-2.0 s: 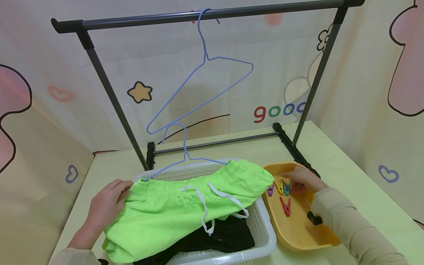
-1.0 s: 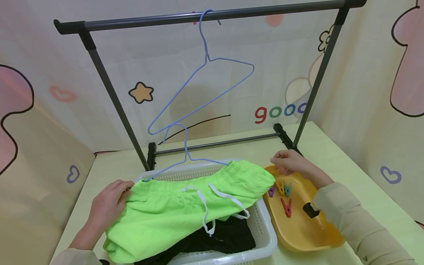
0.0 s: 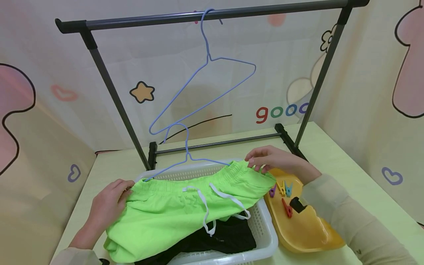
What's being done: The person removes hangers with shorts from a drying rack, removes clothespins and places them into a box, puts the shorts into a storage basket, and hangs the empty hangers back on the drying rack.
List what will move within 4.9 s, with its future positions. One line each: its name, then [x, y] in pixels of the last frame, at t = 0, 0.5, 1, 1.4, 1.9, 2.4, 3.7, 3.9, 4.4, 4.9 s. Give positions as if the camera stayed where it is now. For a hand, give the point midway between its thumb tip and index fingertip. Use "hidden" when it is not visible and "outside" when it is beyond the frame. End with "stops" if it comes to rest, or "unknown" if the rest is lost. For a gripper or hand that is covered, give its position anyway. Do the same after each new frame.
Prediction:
blue wire hanger: [189, 163] [189, 164] [187, 167] [189, 168] [191, 166] [188, 165] [172, 171] [166, 169] [157, 167] [151, 165]
left hand: [141, 184] [140, 185] [138, 185] [142, 184] [154, 174] [163, 169] [159, 166] [152, 165] [144, 165] [139, 165]
right hand: [248, 160] [241, 166] [240, 173] [241, 174] [243, 174] [243, 175] [229, 183] [233, 183] [241, 180] [245, 179]

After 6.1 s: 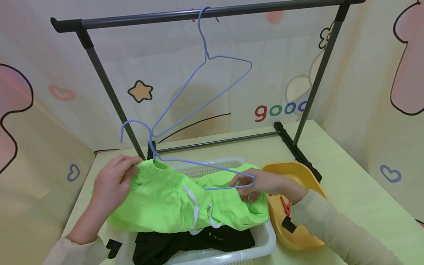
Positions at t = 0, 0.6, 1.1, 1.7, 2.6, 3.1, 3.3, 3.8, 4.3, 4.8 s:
blue wire hanger: [160, 164] [168, 166] [176, 168] [183, 170] [201, 170] [216, 168] [221, 167] [236, 165] [247, 161] [264, 147]
left hand: [147, 162] [155, 164] [163, 165] [170, 168] [168, 170] [159, 173] [157, 176] [153, 182] [150, 187] [148, 192]
right hand: [235, 187] [238, 170] [234, 169] [237, 171] [254, 168] [268, 163] [274, 162] [288, 159] [301, 156] [316, 150]

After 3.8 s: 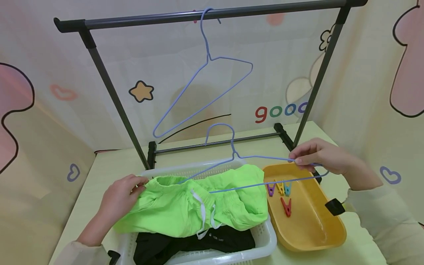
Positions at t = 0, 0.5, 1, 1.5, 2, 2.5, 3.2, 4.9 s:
blue wire hanger: [237, 166] [248, 162] [266, 148] [281, 137] [294, 115] [306, 96] [321, 72] [313, 68]
left hand: [154, 182] [151, 188] [149, 192] [144, 188] [131, 181] [125, 184] [119, 187] [118, 183]
right hand: [289, 160] [301, 157] [317, 151] [330, 144] [337, 130] [341, 118] [355, 99] [341, 94]

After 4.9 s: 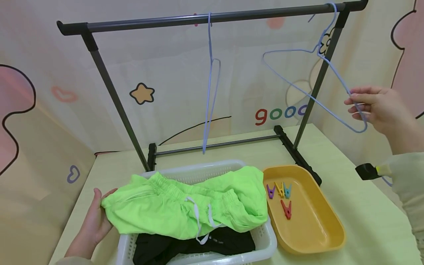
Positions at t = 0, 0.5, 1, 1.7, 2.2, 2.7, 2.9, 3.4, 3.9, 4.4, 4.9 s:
neon green shorts: [189, 206] [189, 205] [191, 205] [198, 205] [201, 204] [201, 205] [200, 207] [195, 211] stops
left hand: [118, 185] [116, 179] [127, 177] [167, 189] [178, 202] [181, 212] [182, 215] [182, 226] [183, 235] [184, 237] [183, 232]
right hand: [341, 96] [352, 98] [319, 123] [268, 164] [255, 171] [239, 183] [233, 192] [222, 210] [220, 221] [220, 227] [219, 221]

